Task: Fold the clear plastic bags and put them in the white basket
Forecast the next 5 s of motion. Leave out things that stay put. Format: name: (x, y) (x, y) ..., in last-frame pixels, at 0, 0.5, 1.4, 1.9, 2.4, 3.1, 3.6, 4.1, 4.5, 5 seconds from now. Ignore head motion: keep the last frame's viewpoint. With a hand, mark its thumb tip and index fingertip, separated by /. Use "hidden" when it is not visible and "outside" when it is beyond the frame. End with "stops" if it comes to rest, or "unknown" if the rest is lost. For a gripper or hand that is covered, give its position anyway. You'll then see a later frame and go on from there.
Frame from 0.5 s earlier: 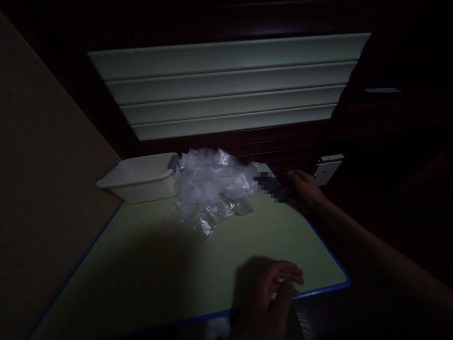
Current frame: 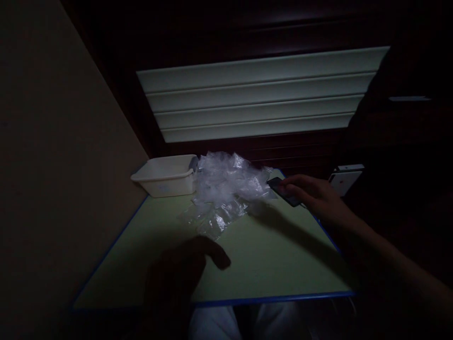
clear plastic bag: (216, 221) (215, 224) (228, 216) (224, 210) (229, 202) (238, 222) (232, 229) (233, 239) stops
left hand: (206, 245)/(222, 262) (225, 194)/(226, 199) (223, 198)/(229, 199) (221, 197)/(218, 191) (217, 195)/(216, 193) (225, 201)/(221, 200) (213, 217)/(213, 217) (210, 210)/(210, 198) (220, 230)/(220, 234) (211, 231)/(215, 228)
right hand: (285, 187)/(279, 187) (234, 222)/(228, 206) (247, 212)/(246, 206) (250, 196)/(250, 184) (247, 195)/(247, 219) (244, 209)/(243, 211) (251, 230)/(258, 237) (248, 223)/(259, 233) stops

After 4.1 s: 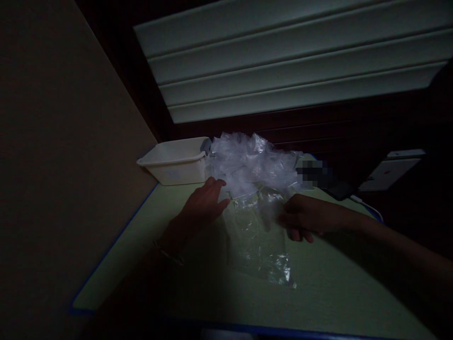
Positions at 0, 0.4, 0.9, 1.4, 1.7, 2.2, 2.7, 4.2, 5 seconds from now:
clear plastic bag: (258, 239) (261, 242) (261, 242) (272, 259) (279, 274) (277, 275) (276, 273) (267, 275) (268, 274)
left hand: (227, 201)/(226, 187) (239, 226)/(240, 230) (229, 227)/(233, 223) (270, 285)/(268, 269) (275, 304)/(268, 281) (274, 288)/(271, 273) (268, 282)/(268, 251) (244, 231)/(247, 221) (244, 223)/(246, 215)
right hand: (277, 219)/(293, 233) (284, 222)/(296, 235) (280, 219)/(296, 233) (286, 225)/(302, 235) (278, 224)/(278, 212) (280, 204)/(295, 213) (282, 208)/(292, 216) (276, 231)/(275, 237) (275, 226)/(264, 222)

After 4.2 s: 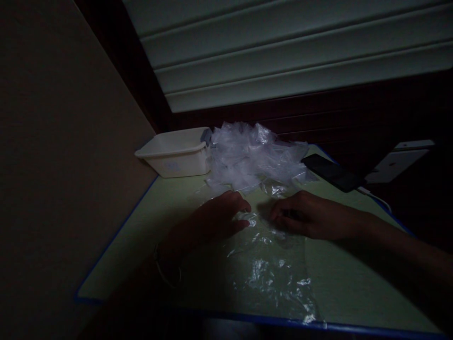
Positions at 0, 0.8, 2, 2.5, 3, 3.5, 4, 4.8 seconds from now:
left hand: (246, 223)/(249, 213) (246, 215)/(248, 207) (245, 227)/(248, 216) (251, 250)/(253, 234) (261, 251)/(261, 228) (259, 246)/(255, 225) (225, 214)/(210, 219) (240, 207)/(232, 213)
right hand: (280, 223)/(278, 229) (279, 219)/(267, 214) (283, 239)/(277, 244) (285, 229)/(278, 234) (280, 224)/(276, 223) (270, 234)/(267, 234) stops

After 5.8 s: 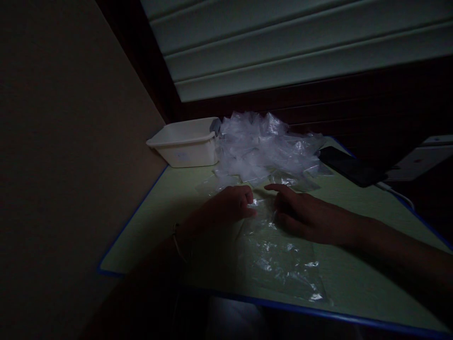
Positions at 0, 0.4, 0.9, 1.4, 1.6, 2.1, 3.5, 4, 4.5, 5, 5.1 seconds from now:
left hand: (255, 215)/(249, 206) (255, 212)/(249, 207) (257, 210)/(250, 208) (250, 258)/(233, 234) (244, 252)/(240, 237) (245, 250)/(247, 237) (264, 277)/(260, 256) (263, 279)/(261, 258) (263, 278)/(261, 256) (249, 263)/(254, 247) (246, 251)/(255, 242)
right hand: (281, 219)/(265, 192) (282, 213)/(266, 195) (275, 220)/(265, 214) (274, 222)/(272, 221) (269, 222)/(270, 213) (269, 218)/(264, 204) (275, 213)/(261, 200) (274, 208)/(262, 205) (277, 207)/(273, 209) (279, 215)/(268, 213) (279, 215)/(268, 214)

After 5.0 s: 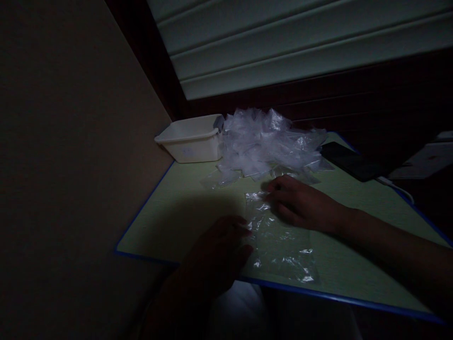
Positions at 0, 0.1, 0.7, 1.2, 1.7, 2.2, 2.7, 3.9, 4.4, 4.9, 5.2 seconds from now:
clear plastic bag: (279, 237) (280, 236) (272, 233) (269, 224) (271, 227) (269, 227) (270, 227) (254, 230) (252, 230) (257, 230) (264, 233)
left hand: (248, 248)/(253, 235) (246, 238)/(254, 231) (253, 222)/(259, 219) (253, 219)/(258, 217) (258, 221)/(262, 219) (240, 210)/(247, 206) (243, 219)/(251, 208) (237, 220)/(247, 214) (234, 226)/(243, 216) (254, 256)/(258, 236) (258, 262)/(264, 238)
right hand: (279, 207)/(268, 205) (278, 207)/(268, 206) (283, 197)/(271, 190) (280, 194)/(278, 193) (276, 192)/(286, 201) (279, 192)/(283, 199) (280, 194)/(284, 200) (266, 224)/(253, 209) (265, 239)/(252, 234) (270, 197)/(265, 193) (266, 194)/(264, 193)

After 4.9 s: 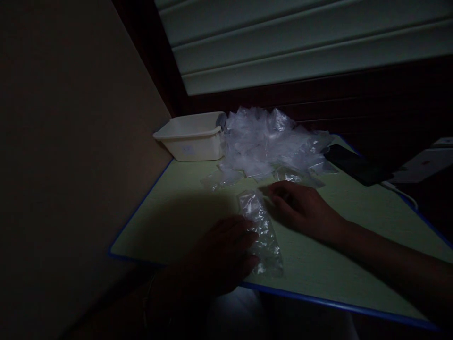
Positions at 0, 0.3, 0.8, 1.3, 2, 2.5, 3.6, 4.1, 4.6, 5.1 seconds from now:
clear plastic bag: (260, 233) (267, 237) (269, 238) (275, 226) (276, 223) (275, 219) (271, 212) (254, 194) (270, 213) (279, 212)
left hand: (257, 260)/(261, 240) (262, 267)/(267, 242) (257, 265)/(267, 238) (266, 185)/(263, 193) (265, 183)/(264, 189) (261, 180)/(261, 187) (261, 175)/(260, 183) (243, 159)/(242, 163) (264, 173)/(262, 180) (275, 172)/(275, 177)
right hand: (274, 199)/(268, 195) (270, 196)/(267, 194) (266, 198)/(268, 186) (277, 187)/(279, 172) (287, 178)/(284, 182) unknown

